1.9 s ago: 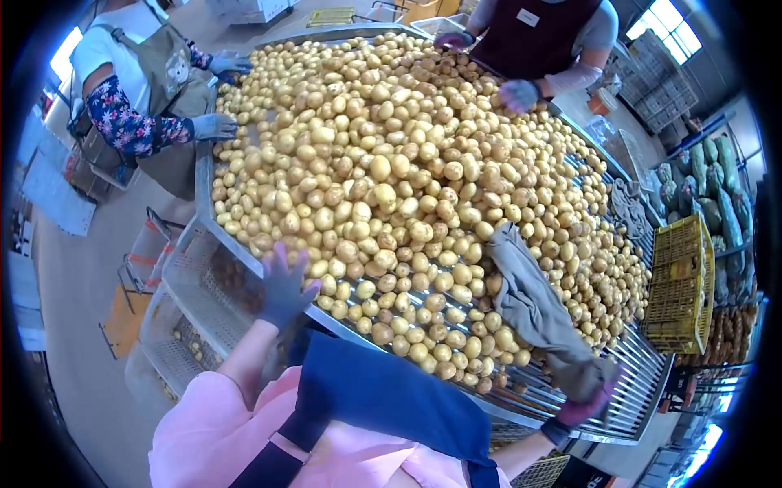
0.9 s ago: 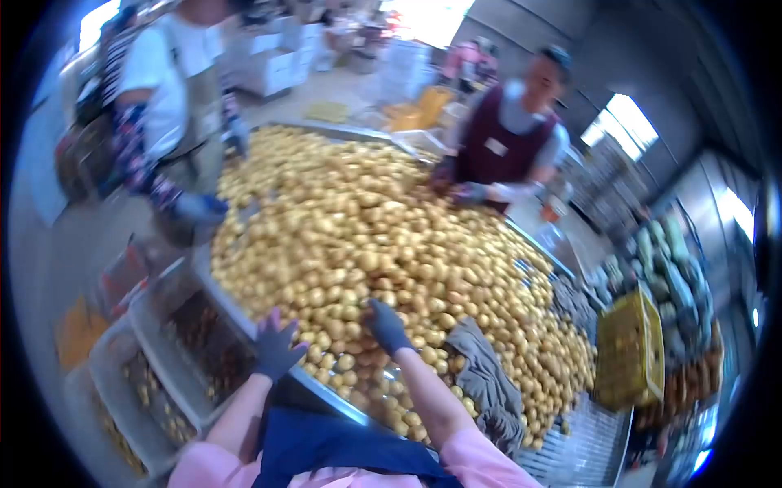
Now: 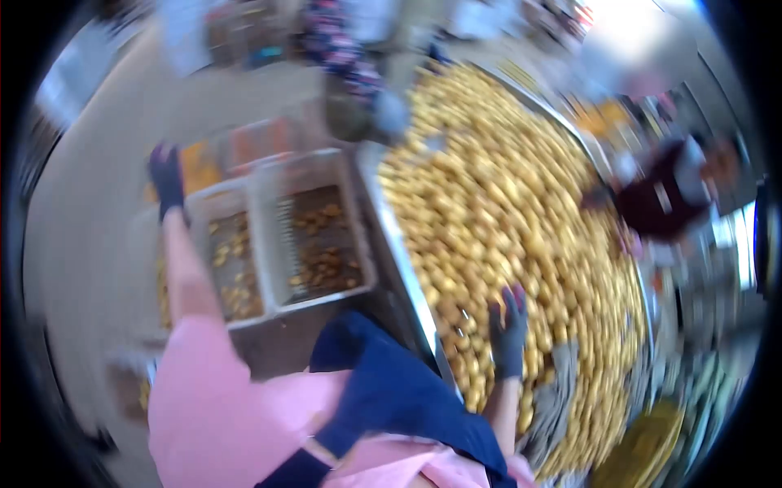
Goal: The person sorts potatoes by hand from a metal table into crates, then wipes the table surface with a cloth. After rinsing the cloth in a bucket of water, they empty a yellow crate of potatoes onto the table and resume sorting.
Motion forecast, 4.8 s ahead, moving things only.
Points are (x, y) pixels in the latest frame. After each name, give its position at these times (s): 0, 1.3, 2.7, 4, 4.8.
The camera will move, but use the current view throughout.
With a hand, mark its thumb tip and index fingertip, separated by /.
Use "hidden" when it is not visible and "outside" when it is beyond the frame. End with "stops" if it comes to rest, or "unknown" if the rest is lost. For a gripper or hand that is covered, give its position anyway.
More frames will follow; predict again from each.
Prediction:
left hand: (183, 153)/(179, 146) (435, 255)/(439, 234) (454, 310)/(457, 305) (482, 198)/(479, 188) (497, 181)/(494, 171)
right hand: (495, 306)/(504, 290) (500, 383)/(513, 379) (507, 319)/(508, 318) (486, 284)/(491, 269) (501, 239)/(503, 228)

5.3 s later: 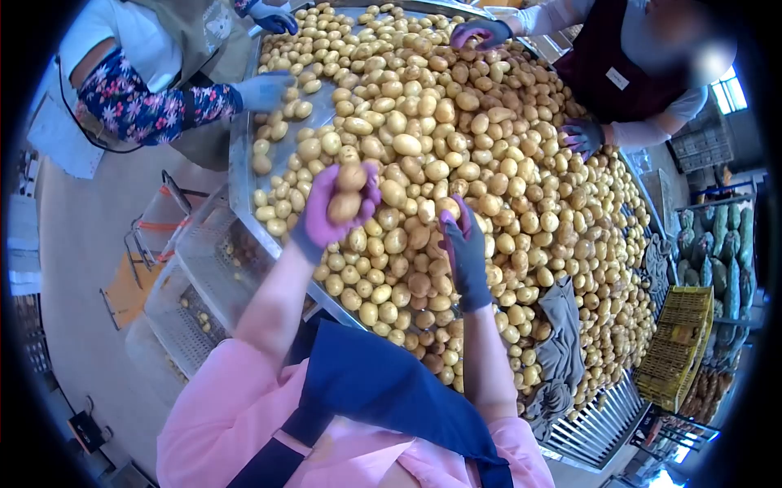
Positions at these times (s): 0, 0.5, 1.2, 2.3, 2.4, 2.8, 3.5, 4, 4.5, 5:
handful of potatoes: (348, 190) (255, 278) hidden hidden hidden hidden hidden hidden hidden hidden
handful of small potatoes: hidden hidden hidden hidden hidden hidden hidden (373, 264) (278, 282) hidden
left hand: (337, 166)/(372, 172) (234, 259)/(256, 248) (388, 171)/(382, 153) (356, 240)/(349, 217) (398, 241)/(391, 216) (327, 160)/(320, 151) (310, 200)/(310, 184) (370, 242)/(393, 239) (270, 275)/(281, 250) (298, 268)/(294, 251)
right hand: (437, 218)/(445, 198) (405, 171)/(399, 159) (453, 185)/(454, 182) (414, 278)/(415, 255) (415, 279)/(415, 258) (437, 253)/(437, 234) (400, 184)/(401, 175) (405, 262)/(410, 232) (461, 210)/(466, 207) (461, 237)/(474, 214)

